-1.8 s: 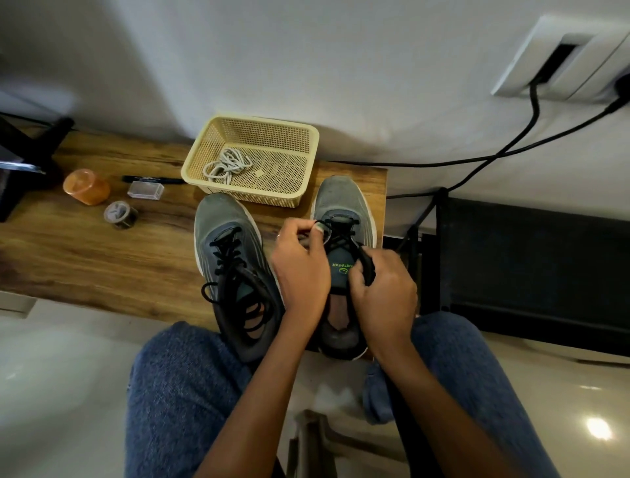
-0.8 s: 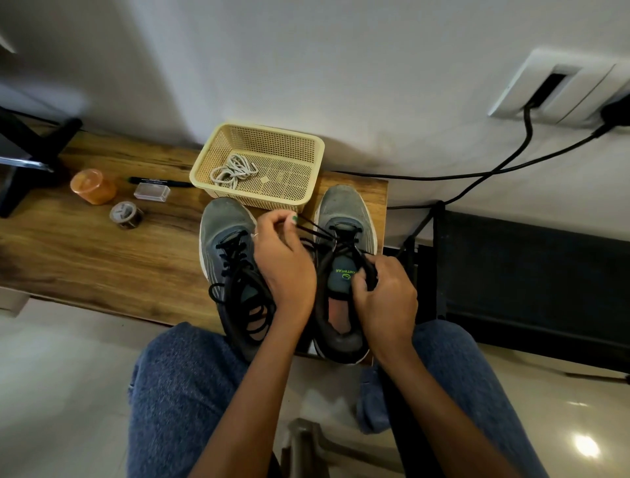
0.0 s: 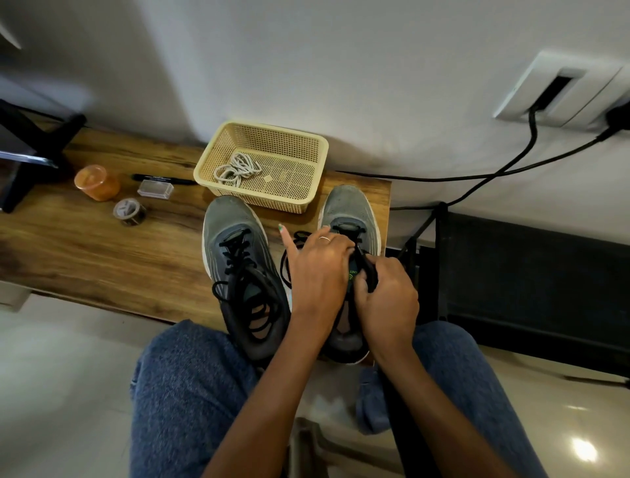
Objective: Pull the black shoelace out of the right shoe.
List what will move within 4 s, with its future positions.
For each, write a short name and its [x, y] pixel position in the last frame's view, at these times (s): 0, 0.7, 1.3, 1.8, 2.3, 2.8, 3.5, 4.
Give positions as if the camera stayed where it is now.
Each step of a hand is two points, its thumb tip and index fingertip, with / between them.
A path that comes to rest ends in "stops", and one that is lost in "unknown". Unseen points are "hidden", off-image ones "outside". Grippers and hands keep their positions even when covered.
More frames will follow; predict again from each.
black shoelace: [346, 236] [352, 236] [349, 236] [341, 236] [350, 235] [330, 239] [292, 248] [301, 244]
left hand: [345, 247]/[349, 247] [350, 243]/[349, 211] [331, 233]/[337, 232] [324, 224]/[310, 199] [347, 250]/[347, 249] [288, 218]/[289, 214] [343, 261]/[324, 220] [334, 255]/[319, 236]
right hand: [362, 272]/[366, 258] [360, 272]/[363, 259] [361, 273]/[364, 258] [359, 274]/[362, 261] [359, 274]/[363, 262] [359, 274]/[362, 261] [356, 268]/[362, 251] [343, 254]/[346, 253]

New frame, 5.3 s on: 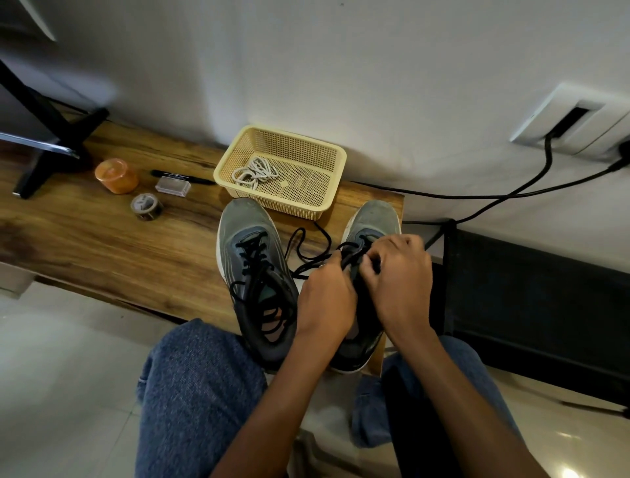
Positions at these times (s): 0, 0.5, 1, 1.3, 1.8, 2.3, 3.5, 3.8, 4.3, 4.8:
black shoelace: [320, 252] [344, 250] [320, 252] [354, 247] [337, 247] [351, 245] [351, 248] [338, 247] [348, 238] [355, 238]
left hand: [347, 259]/[344, 246] [342, 259]/[339, 247] [343, 258]/[340, 248] [338, 256]/[333, 243] [339, 257]/[334, 244] [338, 256]/[333, 243] [331, 256]/[328, 247] [334, 256]/[331, 247] [324, 255]/[323, 249] [337, 251]/[324, 225]
right hand: [366, 256]/[371, 259] [409, 251]/[409, 248] [360, 254]/[364, 258] [426, 243]/[426, 250] [350, 248]/[354, 244] [415, 237]/[417, 244] [412, 246]/[412, 243] [352, 247]/[358, 235] [406, 228]/[406, 233] [411, 243]/[408, 236]

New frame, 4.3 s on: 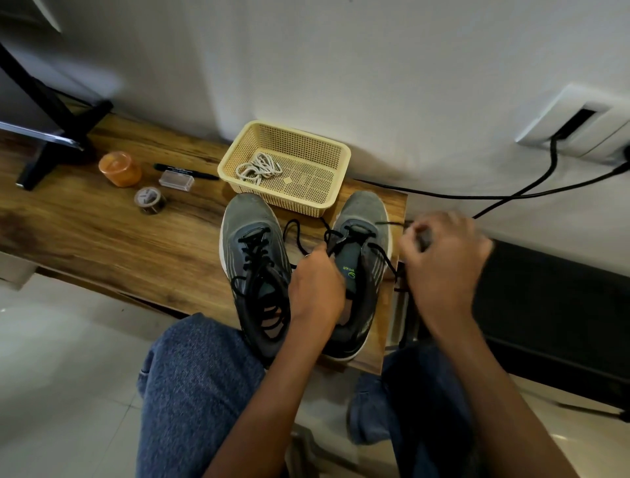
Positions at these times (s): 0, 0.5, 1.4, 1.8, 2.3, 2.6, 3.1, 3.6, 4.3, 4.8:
left hand: [328, 252]/[327, 246] [341, 248]/[328, 222] [334, 236]/[337, 221] [358, 254]/[363, 239] [348, 236]/[352, 237] [336, 225]/[337, 215] [360, 254]/[358, 249] [326, 222]/[330, 218] [360, 255]/[360, 245] [307, 217]/[310, 214]
right hand: [411, 226]/[411, 231] [415, 242]/[412, 234] [384, 264]/[380, 268] [378, 268]/[373, 266] [379, 269]/[376, 269] [380, 269]/[377, 266] [379, 271]/[376, 267] [381, 271]/[380, 272] [377, 271]/[378, 266] [381, 273]/[381, 275]

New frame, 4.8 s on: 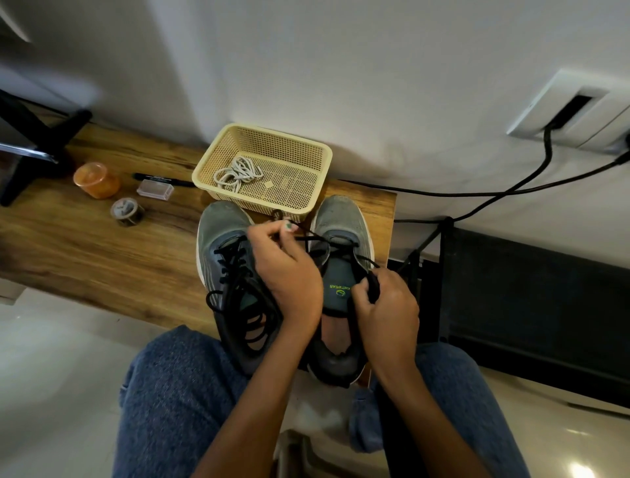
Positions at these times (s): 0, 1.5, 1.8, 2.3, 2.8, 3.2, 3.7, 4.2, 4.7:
black shoelace: [327, 242] [343, 257] [340, 253] [319, 247] [344, 253] [336, 249] [310, 243] [288, 252] [287, 251]
left hand: [280, 226]/[283, 222] [337, 270]/[336, 259] [324, 248]/[322, 240] [275, 231]/[273, 222] [338, 266]/[340, 252] [320, 238]/[322, 237] [291, 234]/[252, 216] [328, 271]/[309, 241] [315, 268]/[309, 240]
right hand: [364, 281]/[364, 283] [359, 285]/[361, 282] [360, 286]/[362, 282] [361, 285]/[363, 287] [358, 285]/[361, 281] [362, 285]/[364, 282] [363, 286]/[364, 286] [341, 264]/[347, 249] [334, 249]/[335, 252]

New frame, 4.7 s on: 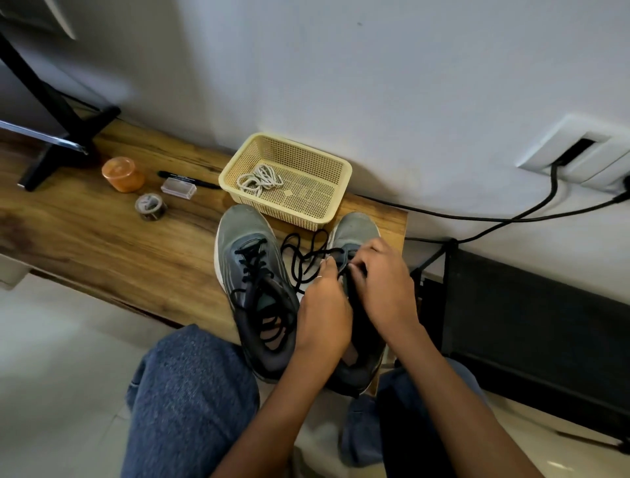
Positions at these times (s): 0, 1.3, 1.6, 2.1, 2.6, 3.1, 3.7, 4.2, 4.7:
black shoelace: [309, 257] [317, 255] [344, 258] [324, 257] [352, 257] [331, 255] [349, 255] [349, 256] [330, 253]
right hand: [353, 258]/[353, 262] [380, 254]/[378, 260] [451, 254]/[448, 250] [349, 263]/[352, 256] [424, 250]/[422, 254] [353, 262]/[357, 252] [406, 252]/[406, 257] [446, 256]/[447, 248] [352, 259]/[354, 255]

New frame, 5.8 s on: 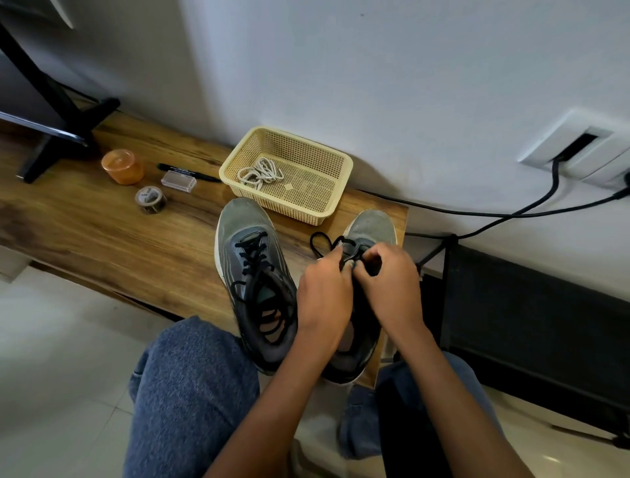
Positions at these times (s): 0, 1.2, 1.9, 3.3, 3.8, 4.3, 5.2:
black shoelace: [333, 245] [362, 249] [316, 239] [373, 252] [370, 237] [372, 251] [371, 244]
left hand: [346, 257]/[345, 241] [346, 257]/[352, 231] [364, 250]/[361, 237] [368, 248]/[364, 247] [354, 221]/[359, 216] [364, 251]/[364, 250] [378, 250]/[378, 239]
right hand: [359, 258]/[364, 261] [407, 253]/[407, 248] [368, 265]/[374, 251] [381, 262]/[380, 263] [387, 266]/[388, 273] stops

